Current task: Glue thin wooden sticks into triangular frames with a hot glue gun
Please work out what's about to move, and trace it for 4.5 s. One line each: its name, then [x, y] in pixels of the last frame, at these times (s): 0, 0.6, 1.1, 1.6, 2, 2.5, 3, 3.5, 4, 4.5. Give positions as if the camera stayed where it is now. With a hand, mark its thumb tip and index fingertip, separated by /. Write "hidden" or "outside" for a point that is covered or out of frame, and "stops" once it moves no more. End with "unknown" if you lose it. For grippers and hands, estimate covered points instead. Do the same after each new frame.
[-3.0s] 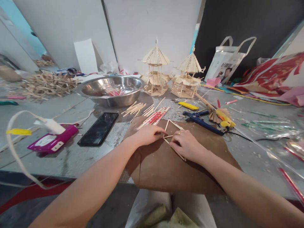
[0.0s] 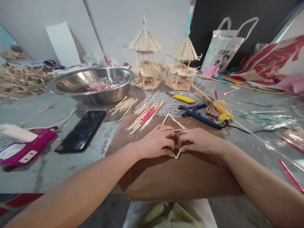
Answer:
thin wooden stick: [179, 152] [178, 152] [178, 152] [179, 151] [178, 150] [178, 151] [179, 150] [181, 145] [183, 140] [183, 140]
thin wooden stick: [172, 153] [172, 152] [171, 152] [170, 149] [168, 146] [169, 147] [172, 152] [172, 153] [168, 147] [166, 146]
left hand: [175, 157]/[172, 152] [174, 158]/[172, 152] [174, 157]/[171, 152] [170, 152]/[173, 150] [155, 135]/[161, 137] [160, 139]/[171, 142] [168, 149]/[179, 155] [167, 151]/[178, 156] [161, 143]/[174, 146] [157, 135]/[171, 140]
right hand: [182, 151]/[181, 149] [181, 150]/[180, 149] [181, 149]/[180, 150] [182, 149]/[180, 150] [182, 148]/[180, 149] [181, 148]/[179, 150] [181, 148]/[180, 149] [180, 158]/[179, 158] [177, 155]/[180, 159] [173, 156]/[177, 157]

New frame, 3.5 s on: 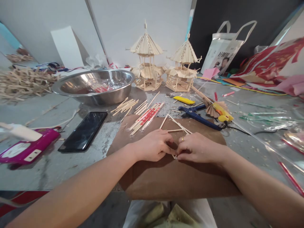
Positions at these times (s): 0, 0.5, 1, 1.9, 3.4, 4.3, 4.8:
triangular wooden stick frame: [172, 125] [173, 124] [173, 125] [174, 124] [172, 126] [167, 121] [171, 114]
thin wooden stick: [172, 153] [168, 148] [166, 146] [167, 150] [165, 149] [162, 145] [165, 138]
left hand: [167, 151]/[177, 157] [161, 143]/[174, 146] [158, 136]/[171, 140] [164, 145]/[171, 152] [162, 133]/[168, 133] [158, 121]/[158, 115] [161, 123]/[162, 123]
right hand: [180, 158]/[179, 158] [176, 156]/[179, 159] [173, 156]/[177, 157] [174, 154]/[174, 156] [181, 133]/[179, 130] [178, 126]/[180, 128] [182, 119]/[184, 122]

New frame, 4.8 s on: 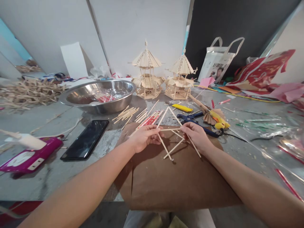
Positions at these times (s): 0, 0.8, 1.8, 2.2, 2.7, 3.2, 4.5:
triangular wooden stick frame: [170, 122] [162, 118] [172, 147] [172, 146] [175, 153] [175, 154] [178, 150]
thin wooden stick: [174, 149] [169, 156] [182, 132] stops
thin wooden stick: [164, 146] [149, 139] [146, 151] hidden hidden hidden [164, 138]
left hand: [161, 131]/[162, 130] [149, 121]/[153, 122] [163, 140]/[165, 135] [159, 138]/[161, 136] [162, 141]/[166, 141] [164, 141]/[166, 142] [160, 141]/[161, 143]
right hand: [180, 127]/[183, 130] [177, 151]/[173, 151] [177, 141]/[174, 139] [178, 140]/[176, 140] [172, 142]/[169, 139] [172, 141]/[168, 139] [175, 137]/[173, 139]

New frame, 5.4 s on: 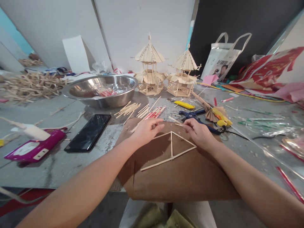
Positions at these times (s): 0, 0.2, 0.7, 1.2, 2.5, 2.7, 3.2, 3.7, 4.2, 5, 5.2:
thin wooden stick: [177, 122] [175, 124] [172, 130] [172, 131] [152, 132] [151, 133] [157, 132] [161, 134] stops
left hand: [163, 126]/[163, 122] [166, 129]/[168, 128] [163, 132]/[164, 134] [166, 135]/[164, 138] [156, 132]/[153, 134] [154, 134]/[155, 131] [159, 133]/[158, 135] [161, 134]/[161, 136] stops
right hand: [185, 126]/[184, 127] [178, 134]/[178, 136] [181, 128]/[178, 128] [179, 129]/[181, 132] [177, 136]/[172, 134] [173, 140]/[167, 138] [177, 133]/[174, 134] [177, 134]/[175, 135] stops

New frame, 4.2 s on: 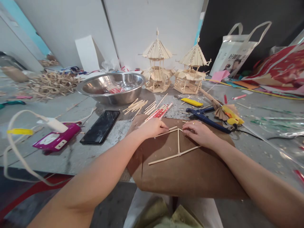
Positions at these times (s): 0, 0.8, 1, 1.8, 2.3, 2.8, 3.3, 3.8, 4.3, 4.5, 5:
thin wooden stick: [166, 133] [166, 133] [166, 133] [171, 129] [171, 127] [171, 127] [174, 128] [175, 129] [178, 126] stops
thin wooden stick: [168, 130] [168, 131] [168, 130] [162, 125] [163, 124] [162, 123] hidden hidden hidden hidden hidden
left hand: [168, 131]/[168, 132] [168, 131]/[168, 132] [167, 131]/[169, 132] [157, 128]/[162, 126] [160, 127]/[162, 128] [157, 126]/[158, 129] [169, 129]/[167, 128] [169, 130]/[167, 129] [172, 128]/[171, 127] [173, 129]/[173, 126] [175, 129]/[170, 131]
right hand: [184, 131]/[182, 132] [184, 131]/[182, 132] [184, 132]/[181, 131] [180, 136]/[179, 133] [182, 135]/[181, 133] [182, 135]/[181, 133] [182, 133]/[180, 133] [181, 131]/[183, 128] [182, 127]/[184, 131] stops

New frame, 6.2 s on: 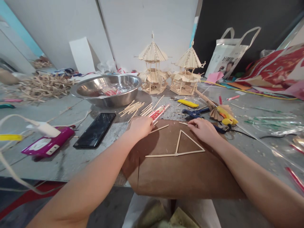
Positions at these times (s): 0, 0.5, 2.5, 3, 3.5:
thin wooden stick: hidden [165, 123] [172, 128] [171, 119] [171, 116]
yellow hot glue gun: [227, 116] [227, 116] [229, 104] [215, 107] [206, 113]
left hand: [154, 126]/[150, 128] [162, 124]/[162, 125] [170, 131]/[172, 130] [170, 122]/[168, 124] [169, 118]/[169, 120]
right hand: [190, 125]/[188, 126] [200, 120]/[201, 120] [225, 108]/[232, 108] [212, 115]/[208, 111] [206, 114]/[203, 119]

